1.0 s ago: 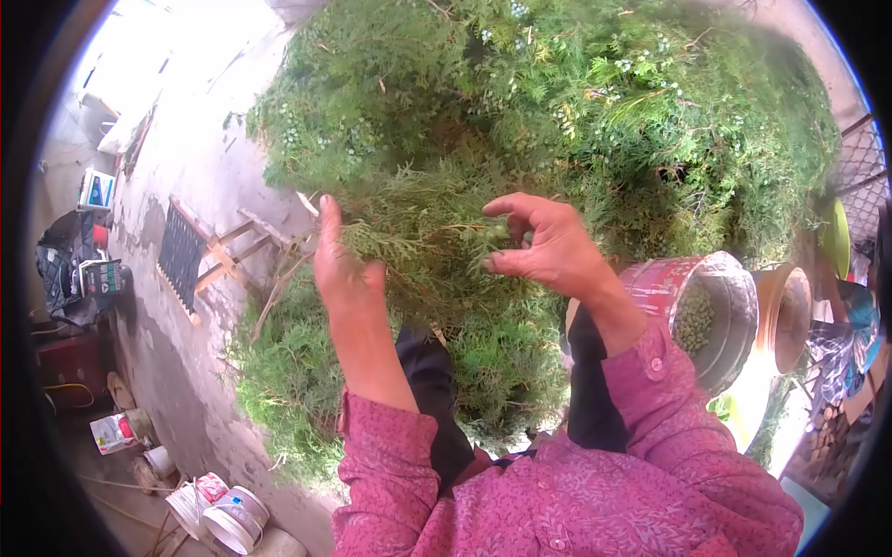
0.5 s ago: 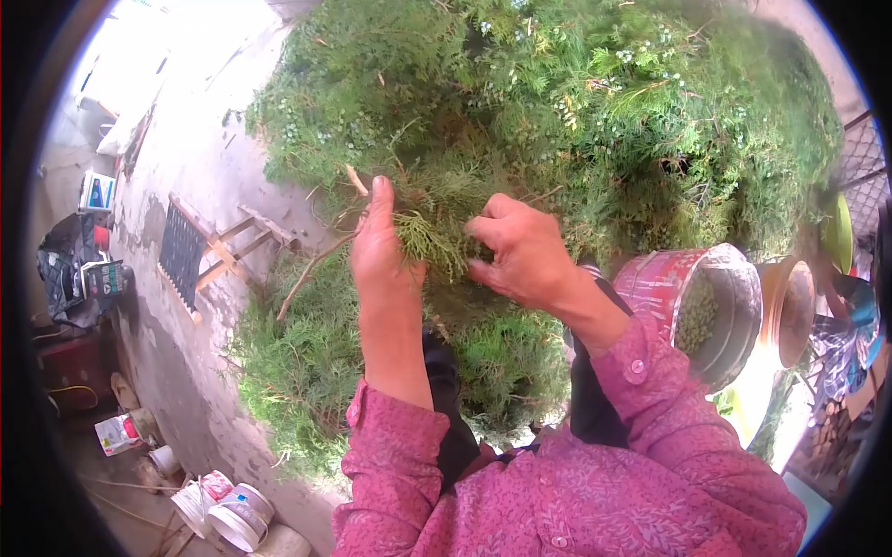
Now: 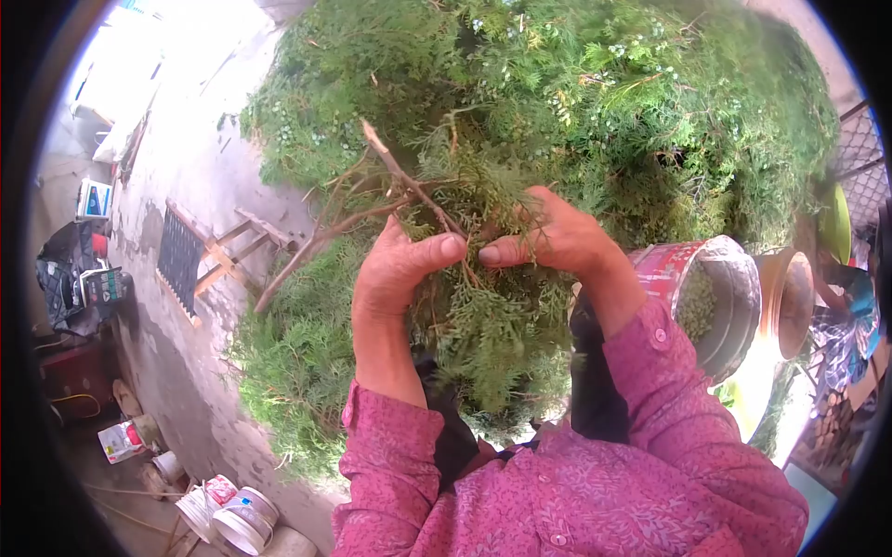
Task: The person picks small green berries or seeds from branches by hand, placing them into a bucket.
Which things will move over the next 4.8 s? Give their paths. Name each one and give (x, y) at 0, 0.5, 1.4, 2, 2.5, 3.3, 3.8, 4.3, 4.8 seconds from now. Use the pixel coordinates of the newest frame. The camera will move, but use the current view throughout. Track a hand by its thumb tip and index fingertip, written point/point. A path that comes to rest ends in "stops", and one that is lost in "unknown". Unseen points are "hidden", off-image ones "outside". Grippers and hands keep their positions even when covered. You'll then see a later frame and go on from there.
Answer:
cypress branch with green berries: (467, 251) (455, 237) (449, 250) (453, 250) (438, 273) (442, 260) (449, 253) (427, 256) (442, 253)
left hand: (453, 236)/(446, 186) (465, 202)/(448, 180) (400, 204)/(407, 184) (400, 207)/(418, 199) (354, 214)/(368, 207) (358, 199)/(374, 192) (372, 196)/(390, 195) (352, 201)/(365, 197) (365, 198)/(379, 197)
right hand: (482, 257)/(474, 240) (485, 222)/(481, 213) (522, 190)/(514, 165) (506, 228)/(506, 211) (545, 187)/(547, 178) (507, 191)/(502, 190) (553, 146)/(539, 165) (551, 145)/(538, 141) (519, 162)/(510, 145)

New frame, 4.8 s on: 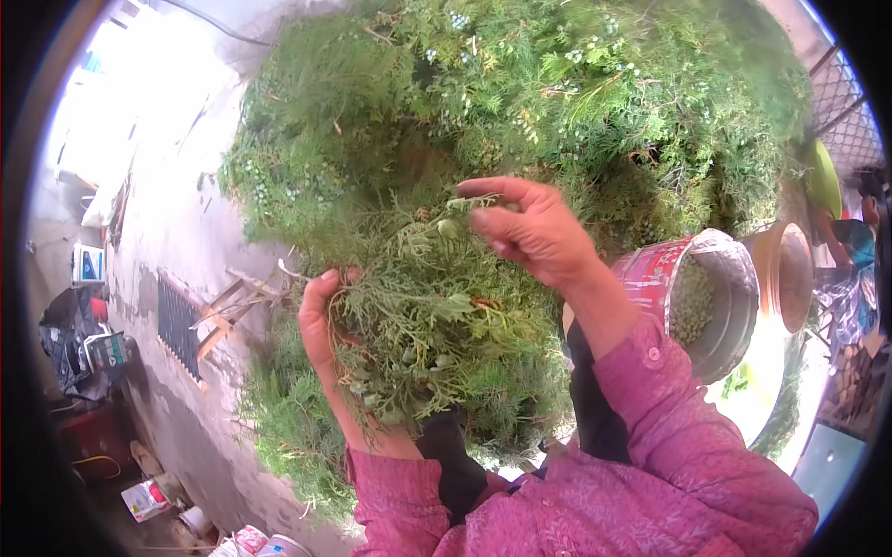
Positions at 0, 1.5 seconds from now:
cypress branch with green berries: (415, 313) (435, 321)
left hand: (333, 271)/(345, 268) (364, 271)/(376, 269)
right hand: (473, 216)/(464, 196) (470, 228)/(482, 229)

